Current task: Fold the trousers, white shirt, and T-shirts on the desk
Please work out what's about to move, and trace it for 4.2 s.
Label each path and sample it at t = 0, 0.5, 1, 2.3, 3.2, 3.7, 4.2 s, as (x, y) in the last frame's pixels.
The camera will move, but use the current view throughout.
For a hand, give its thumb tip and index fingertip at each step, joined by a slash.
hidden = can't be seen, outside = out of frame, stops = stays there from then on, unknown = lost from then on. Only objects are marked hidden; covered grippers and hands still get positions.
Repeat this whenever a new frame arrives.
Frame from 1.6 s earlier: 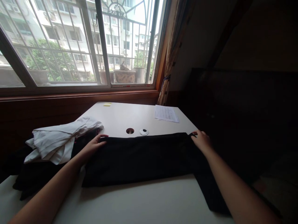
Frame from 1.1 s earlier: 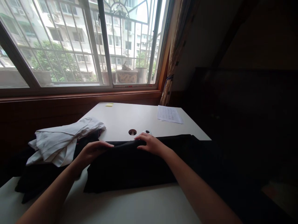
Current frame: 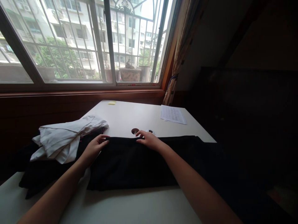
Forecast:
black trousers: (149, 162) (148, 164) (148, 167) (149, 165) (150, 187) stops
left hand: (111, 141)/(110, 138) (109, 145)/(108, 141) (110, 147)/(109, 143) (106, 146)/(109, 146) (97, 165)/(100, 158) (106, 164)/(100, 164) (104, 165)/(100, 164)
right hand: (137, 141)/(136, 137) (136, 142)/(137, 142) (135, 146)/(136, 145) (170, 141)/(173, 141) (185, 150)/(182, 148) (201, 146)/(201, 146) (201, 141)/(201, 144)

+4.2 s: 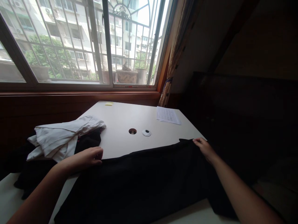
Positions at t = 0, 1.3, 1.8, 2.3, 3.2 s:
left hand: (103, 162)/(99, 162) (98, 163)/(96, 162) (102, 165)/(96, 164) (101, 162)/(101, 160) (113, 172)/(121, 156)
right hand: (193, 140)/(193, 142) (188, 139)/(191, 135) unknown

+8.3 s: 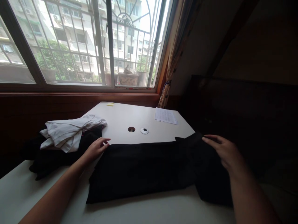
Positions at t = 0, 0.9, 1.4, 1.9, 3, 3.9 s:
black trousers: (149, 168) (133, 171) (136, 175) (136, 173) (136, 173) (135, 152)
left hand: (110, 144)/(111, 141) (112, 146)/(114, 142) (115, 154)/(118, 150) (121, 151)/(123, 148) (116, 150)/(118, 150) (113, 155)/(114, 150)

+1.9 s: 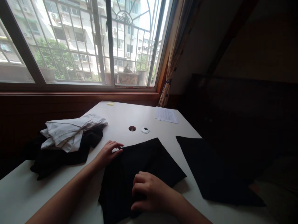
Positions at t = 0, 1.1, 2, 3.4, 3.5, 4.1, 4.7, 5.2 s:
black trousers: (137, 172) (138, 172) (136, 151) (136, 153) stops
left hand: (122, 150)/(124, 147) (117, 150)/(119, 149) (115, 154)/(116, 149) (116, 155)/(117, 156) (115, 158)/(116, 159) (114, 168)/(119, 160) (114, 162)/(120, 160) (120, 161)/(119, 160)
right hand: (133, 215)/(135, 198) (133, 222)/(136, 214) (162, 164)/(158, 163) (148, 167)/(146, 163) (149, 166)/(147, 164) (156, 168)/(151, 165) (161, 161)/(159, 160) (154, 158)/(154, 158)

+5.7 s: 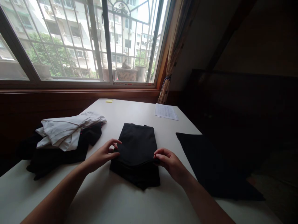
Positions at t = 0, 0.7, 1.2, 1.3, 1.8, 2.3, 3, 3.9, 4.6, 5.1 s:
black trousers: (136, 154) (136, 160) (135, 166) (135, 166) (136, 167) (135, 173) (135, 173) (135, 173) (135, 172) (134, 176)
left hand: (120, 153)/(120, 144) (110, 177)/(117, 171) (115, 170)/(111, 179) (115, 167)/(111, 176) (121, 163)/(121, 162) (122, 158)/(123, 160) (124, 157)/(126, 144) (123, 157)/(126, 145) (122, 157)/(127, 146) (121, 154)/(124, 141)
right hand: (157, 154)/(156, 154) (162, 175)/(159, 172) (163, 197)/(157, 197) (165, 196)/(158, 197) (154, 187)/(151, 181) (154, 157)/(150, 152) (153, 152)/(152, 142) (153, 150)/(154, 142) (155, 153)/(153, 145) (159, 149)/(155, 148)

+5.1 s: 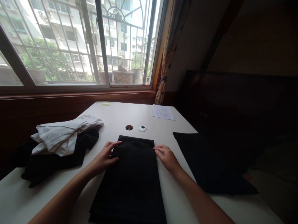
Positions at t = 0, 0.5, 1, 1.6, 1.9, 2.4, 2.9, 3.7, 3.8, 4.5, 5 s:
black trousers: (132, 177) (131, 181) (130, 182) (130, 182) (131, 182) (134, 181) (141, 178) (146, 174) (150, 172) (174, 163) (205, 157)
left hand: (119, 156)/(122, 143) (119, 153)/(123, 144) (121, 156)/(122, 144) (121, 158)/(125, 146) (122, 159)/(126, 147) (121, 158)/(125, 146) (121, 158)/(124, 145) (122, 161)/(128, 151) (122, 167)/(130, 161) (122, 165)/(130, 156) (122, 165)/(129, 159)
right hand: (156, 150)/(152, 149) (149, 154)/(146, 146) (150, 153)/(150, 145) (154, 148)/(154, 148) (152, 151)/(150, 147) (157, 149)/(156, 150) (162, 149)/(165, 141) (160, 150)/(162, 141) (162, 148)/(164, 141) (178, 144)/(175, 133) (205, 133)/(204, 122)

